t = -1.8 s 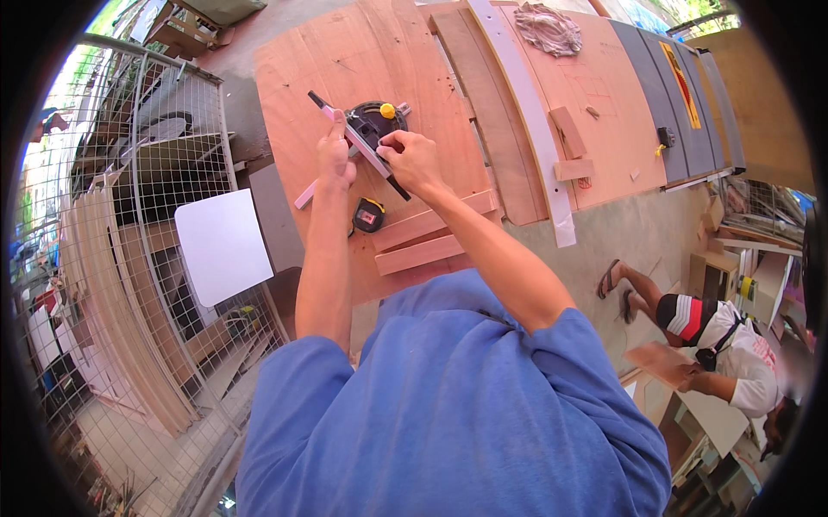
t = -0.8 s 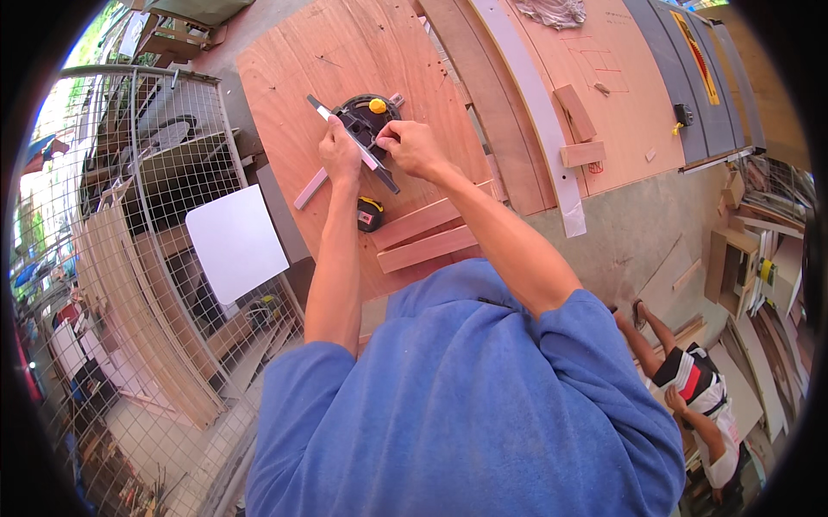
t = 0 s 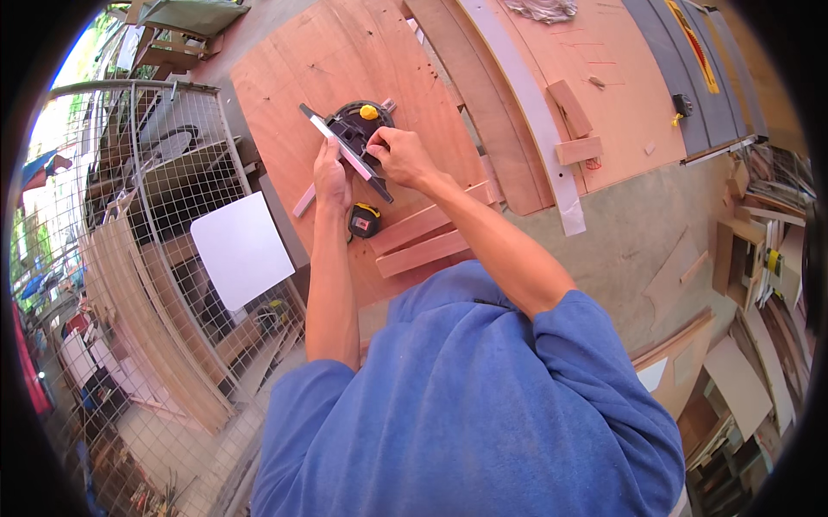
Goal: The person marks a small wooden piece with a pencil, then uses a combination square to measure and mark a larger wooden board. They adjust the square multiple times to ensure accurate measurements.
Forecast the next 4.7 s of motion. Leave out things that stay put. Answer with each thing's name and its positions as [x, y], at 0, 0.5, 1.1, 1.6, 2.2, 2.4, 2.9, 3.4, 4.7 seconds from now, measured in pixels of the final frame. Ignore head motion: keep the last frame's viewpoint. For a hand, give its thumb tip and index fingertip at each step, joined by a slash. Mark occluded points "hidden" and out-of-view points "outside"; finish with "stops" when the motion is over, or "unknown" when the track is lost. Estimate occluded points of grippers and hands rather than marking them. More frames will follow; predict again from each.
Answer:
aluminium fence bar with black ends: [347, 153] [328, 155] [327, 150] [338, 160] [345, 151] stops
left hand: [326, 135]/[345, 129] [313, 140]/[315, 129] [307, 141]/[321, 126] [322, 153]/[318, 145] [332, 142]/[332, 135] [329, 140]/[324, 135] [328, 124]/[325, 121] [333, 117]/[306, 112] [328, 122]/[320, 120]
right hand: [369, 146]/[372, 144] [349, 168]/[347, 164] [354, 169]/[355, 160] [363, 168]/[367, 162] [366, 158]/[371, 153] [367, 158]/[371, 154] [365, 155]/[369, 149] stops

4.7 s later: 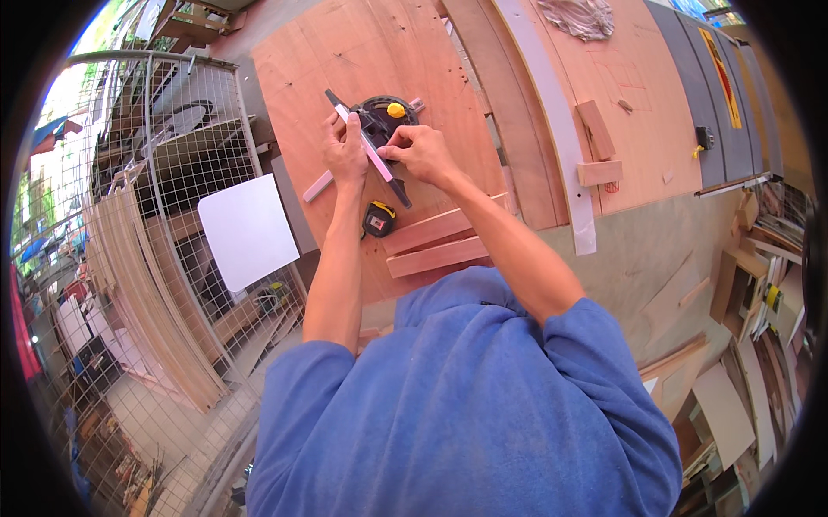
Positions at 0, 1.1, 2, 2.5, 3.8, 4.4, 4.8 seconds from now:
right hand: [381, 151]/[393, 150] [384, 154]/[385, 146] [391, 149]/[397, 141] [399, 152]/[393, 145] [403, 145]/[401, 139] [403, 143]/[400, 139] [405, 151]/[397, 140]

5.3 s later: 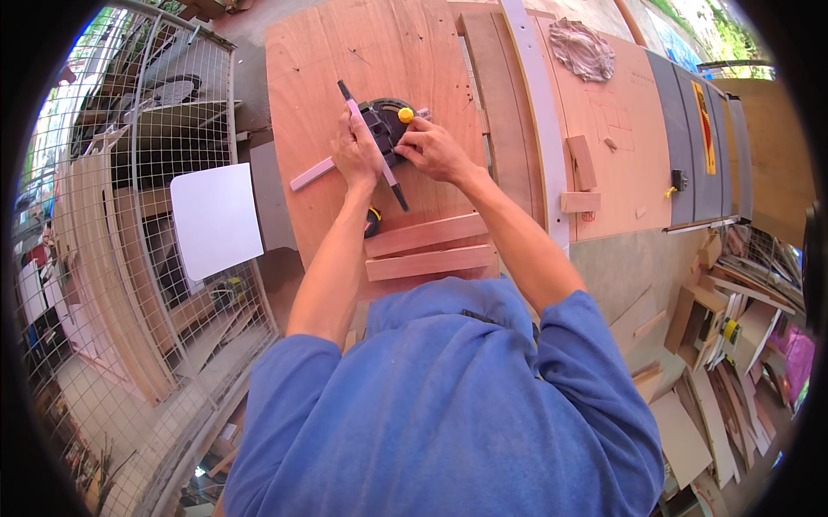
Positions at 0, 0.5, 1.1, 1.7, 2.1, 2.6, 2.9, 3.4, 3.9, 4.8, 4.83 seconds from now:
right hand: [400, 151]/[402, 146] [401, 149]/[404, 149] [399, 152]/[400, 146] [395, 142]/[405, 145] [396, 142]/[403, 146] [399, 144]/[405, 146] [399, 143]/[406, 149] [402, 140]/[411, 148] [405, 145]/[415, 154] [406, 140]/[421, 149] [402, 131]/[418, 140]

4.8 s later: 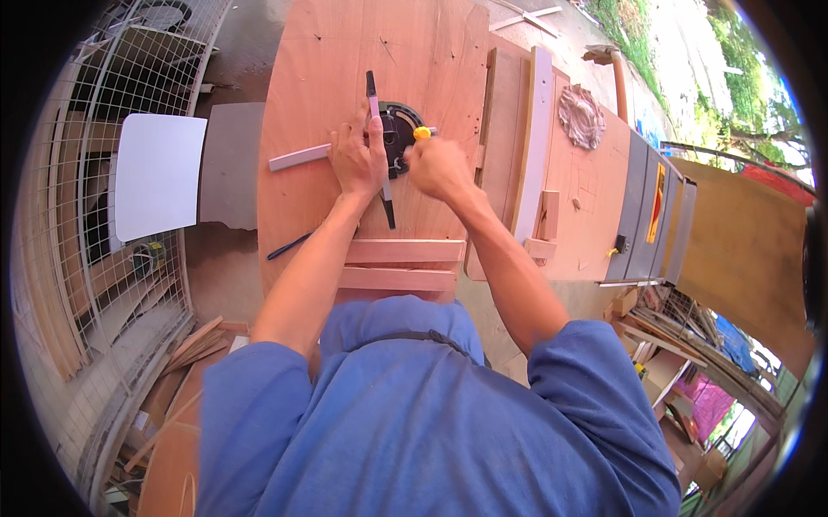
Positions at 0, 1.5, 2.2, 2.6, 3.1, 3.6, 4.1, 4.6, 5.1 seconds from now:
black miter gauge with yellow knob: [400, 133] [402, 144] [370, 147] [382, 151] [380, 147] [377, 158] [382, 162] [389, 152] [452, 162]
aluminium fence bar with black ends: [382, 149] [381, 150] [355, 141] [365, 150] [358, 144] [360, 154] [364, 154] [366, 148] [398, 130]
left hand: [376, 120]/[367, 100] [376, 121]/[368, 101] [362, 105]/[353, 98] [368, 115]/[358, 105] [360, 87]/[359, 105] [367, 92]/[359, 112] [368, 92]/[361, 114] [378, 111]/[353, 114] [405, 134]/[395, 130]
right hand: [405, 143]/[414, 155] [396, 112]/[395, 113] [376, 111]/[373, 106] [379, 108]/[384, 112] [382, 109]/[388, 107] [378, 119]/[377, 120] [386, 125]/[384, 121] [395, 121]/[393, 106] [458, 228]/[475, 205]

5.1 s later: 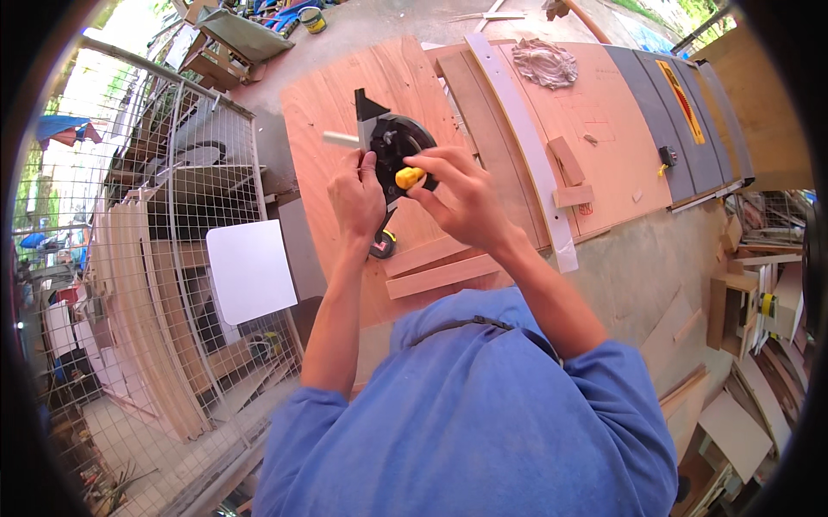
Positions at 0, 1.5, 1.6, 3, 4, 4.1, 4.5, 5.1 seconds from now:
black miter gauge with yellow knob: [401, 150] [534, 297] [540, 299] [559, 375] [590, 404] [591, 404] [602, 451] [589, 450]
aluminium fence bar with black ends: [366, 153] [533, 243] [542, 246] [570, 348] [611, 390] [615, 387] [625, 447] [624, 443]
left hand: [368, 152]/[368, 154] [543, 247]/[535, 235] [550, 252]/[543, 238] [484, 323]/[499, 297] [581, 375]/[587, 356] [589, 356]/[591, 341] [605, 372]/[607, 359] [606, 477]/[615, 476]
right hand: [418, 188]/[417, 164] [516, 322]/[501, 285] [517, 324]/[506, 288] [528, 387]/[547, 359] [570, 411]/[585, 391] [571, 412]/[584, 393] [594, 442]/[604, 436] [588, 424]/[592, 418]

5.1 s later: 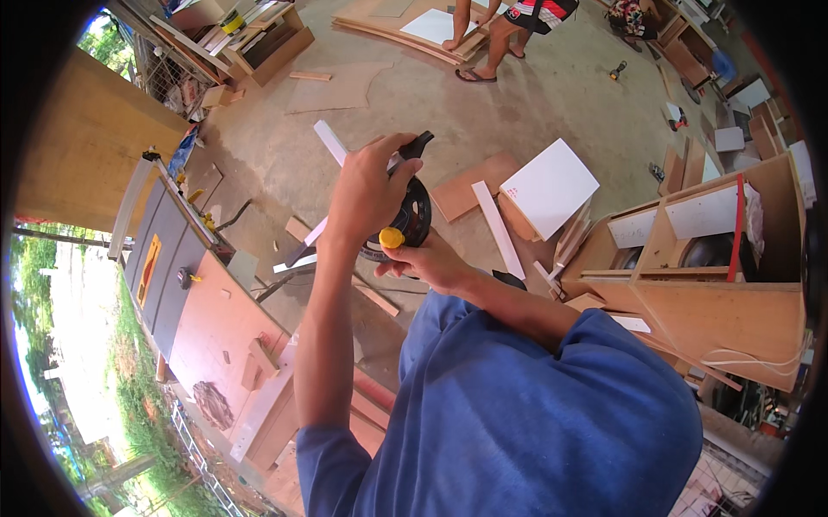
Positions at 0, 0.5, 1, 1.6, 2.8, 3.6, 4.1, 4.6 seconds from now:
black miter gauge with yellow knob: [405, 217] [392, 231] [385, 231] [329, 303] [345, 443] [347, 433] stops
aluminium fence bar with black ends: [356, 196] [330, 224] [327, 232] [294, 298] [327, 448] [330, 441] stops
left hand: [414, 162]/[409, 140] [386, 161]/[395, 139] [370, 170]/[373, 142] [326, 329]/[305, 332] [352, 449]/[339, 451] [352, 441]/[336, 445] stops
right hand: [383, 246]/[378, 238] [371, 265]/[364, 258] [369, 267]/[364, 263] [353, 324]/[338, 315] [334, 434]/[336, 426] stops

